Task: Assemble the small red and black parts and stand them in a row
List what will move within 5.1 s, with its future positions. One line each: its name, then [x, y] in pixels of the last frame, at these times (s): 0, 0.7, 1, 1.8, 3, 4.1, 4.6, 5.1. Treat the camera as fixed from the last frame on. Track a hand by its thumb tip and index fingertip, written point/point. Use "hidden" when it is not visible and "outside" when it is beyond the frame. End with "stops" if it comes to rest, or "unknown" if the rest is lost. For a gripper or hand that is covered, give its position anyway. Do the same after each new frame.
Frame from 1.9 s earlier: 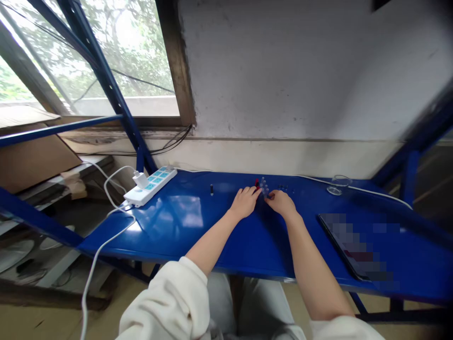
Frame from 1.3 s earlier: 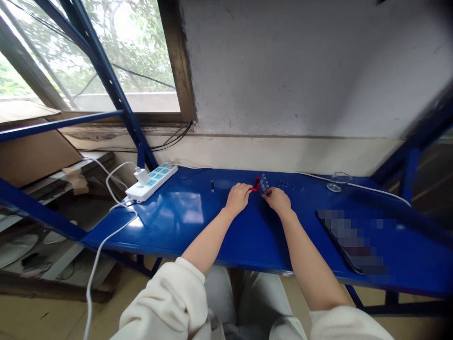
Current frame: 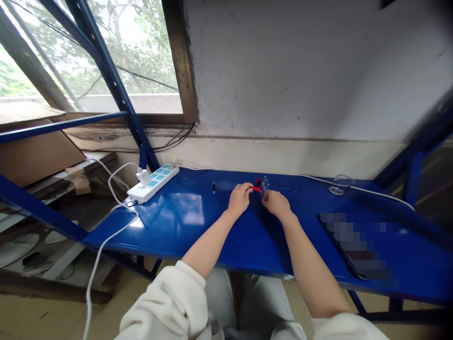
small red cap: [257, 190] [256, 187] [256, 187] [259, 192] [222, 187] stops
left hand: [250, 189]/[254, 187] [253, 190]/[255, 180] [253, 191]/[254, 179] [255, 192]/[257, 191] [205, 183]/[207, 185] [261, 188]/[264, 179] [259, 192]/[264, 185] [249, 189]/[251, 186]
right hand: [265, 200]/[265, 200] [262, 198]/[263, 197] [260, 198]/[262, 197] [261, 197]/[261, 195] [221, 192]/[222, 192] [278, 186]/[278, 184] [269, 195]/[272, 192] [265, 193]/[267, 193]

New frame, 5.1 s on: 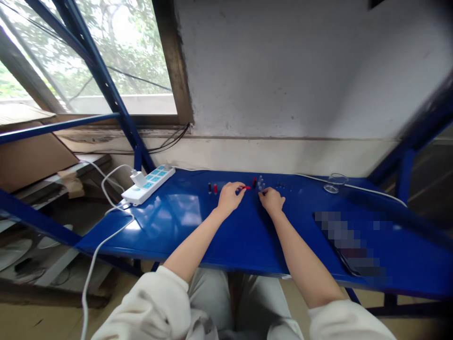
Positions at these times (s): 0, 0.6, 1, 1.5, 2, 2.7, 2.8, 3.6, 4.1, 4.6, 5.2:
small red cap: [247, 188] [240, 190] [240, 191] [242, 194] [246, 195] [239, 190] [233, 189] [222, 189] stops
small clear tube: hidden [260, 193] [249, 194] [248, 196] hidden hidden hidden hidden hidden [221, 193] [221, 193]
left hand: [244, 189]/[246, 186] [237, 193]/[238, 190] [236, 193]/[238, 190] [239, 194]/[240, 191] [242, 198]/[246, 189] [213, 180]/[217, 181] [205, 179]/[211, 181] [206, 180]/[211, 183] [215, 182]/[220, 185] [252, 194]/[258, 178] [247, 189]/[249, 187]
right hand: [261, 193]/[263, 193] [261, 192]/[262, 193] [253, 198]/[254, 200] [252, 198]/[253, 200] [247, 196]/[249, 198] [236, 191]/[236, 192] [231, 191]/[232, 192] [222, 197]/[224, 191] [245, 195]/[248, 196] [259, 191]/[263, 189] [259, 189]/[261, 188]

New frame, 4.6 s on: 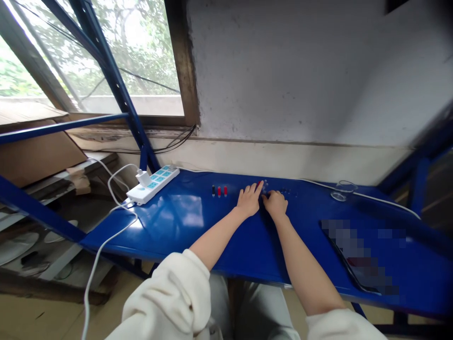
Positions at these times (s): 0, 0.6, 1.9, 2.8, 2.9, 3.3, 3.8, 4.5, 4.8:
small black cap: hidden [251, 191] [247, 194] [243, 193] [242, 193] [231, 191] stops
small red cap: [259, 185] [259, 185] [259, 185] [259, 185] [259, 185] [259, 185] [259, 185] [254, 188] [253, 203]
small clear tube: hidden hidden [265, 183] [265, 183] [265, 183] [265, 183] [265, 183] [260, 186] [257, 188]
small clear tube: hidden [262, 192] hidden hidden hidden hidden hidden [232, 195] [232, 195]
left hand: [256, 198]/[263, 182] [252, 193]/[254, 191] [245, 199]/[247, 186] [221, 183]/[223, 182] [217, 183]/[220, 183] [214, 183]/[218, 185] [225, 184]/[230, 188] [249, 205]/[251, 203] [248, 207]/[252, 194]
right hand: [264, 195]/[268, 194] [263, 193]/[266, 192] [249, 196]/[250, 197] [242, 197]/[243, 197] [240, 197]/[240, 198] [232, 196]/[233, 196] [253, 195]/[256, 198] [253, 191]/[254, 191] [251, 205]/[251, 205]

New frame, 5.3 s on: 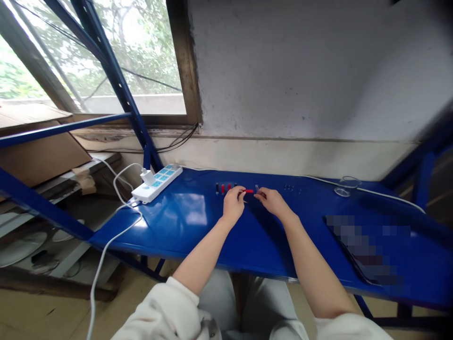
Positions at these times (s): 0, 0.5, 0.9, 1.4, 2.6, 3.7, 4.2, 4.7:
small clear tube: [257, 188] [254, 191] [254, 191] hidden [243, 192] [243, 192] hidden hidden
left hand: [243, 193]/[246, 189] [246, 191]/[246, 188] [246, 190]/[246, 188] [248, 193]/[248, 190] [248, 200]/[248, 204] [247, 201]/[247, 203] [247, 196]/[243, 179] [244, 191]/[247, 189]

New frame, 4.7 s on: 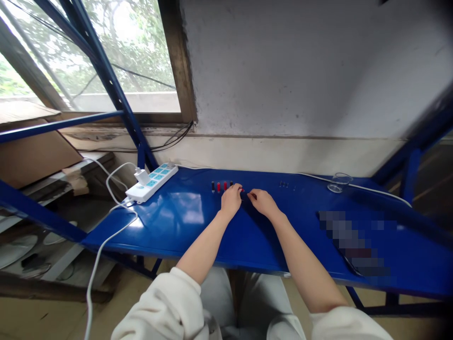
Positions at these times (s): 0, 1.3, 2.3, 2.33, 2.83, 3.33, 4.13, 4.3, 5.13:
small black cap: [231, 183] [231, 183] [231, 183] [231, 183] [231, 183] [231, 183] hidden hidden [242, 189]
small red cap: [241, 190] [239, 188] [245, 191] [248, 189] [256, 177] stops
small clear tube: hidden [247, 181] hidden hidden hidden hidden [260, 176] stops
left hand: [239, 190]/[243, 187] [235, 183]/[236, 187] [241, 189]/[243, 189] [242, 190]/[244, 189] [246, 199]/[249, 200] [247, 200]/[249, 201] [234, 193]/[231, 178] [234, 191]/[233, 181] [240, 188]/[240, 185]
right hand: [249, 194]/[249, 199] [250, 186]/[250, 189] [246, 194]/[247, 197] [247, 192]/[249, 194] [256, 180]/[256, 181] [257, 182]/[256, 181] [257, 185]/[259, 183] [260, 187]/[263, 185] unknown

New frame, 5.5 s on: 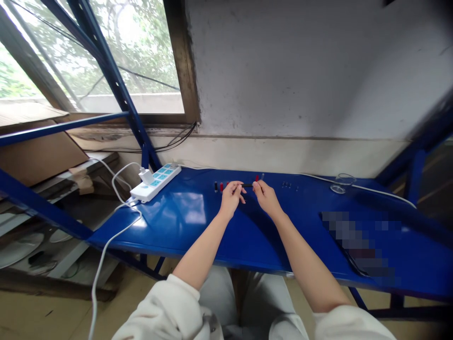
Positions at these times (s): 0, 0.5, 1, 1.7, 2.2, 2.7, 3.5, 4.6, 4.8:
small red cap: [228, 186] [228, 186] [228, 186] [228, 186] [228, 186] [228, 186] [228, 186] [245, 187] [247, 188]
small black cap: [246, 185] [242, 186] [241, 185] [245, 191] [253, 187] [256, 181] stops
small clear tube: [251, 186] [247, 186] [247, 189] [262, 182] hidden hidden hidden hidden hidden
left hand: [242, 186]/[243, 184] [238, 183]/[239, 183] [245, 187]/[244, 186] [250, 193]/[249, 191] [255, 192]/[255, 191] [257, 184]/[256, 184] [254, 187]/[252, 181] [242, 187]/[244, 185] [247, 187]/[249, 186]
right hand: [255, 184]/[254, 192] [251, 188]/[248, 185] [250, 192]/[248, 190] [263, 186]/[263, 186] [261, 185]/[261, 186] [261, 185]/[261, 186] [261, 186]/[262, 186] [255, 185]/[253, 192] [255, 183]/[251, 194]

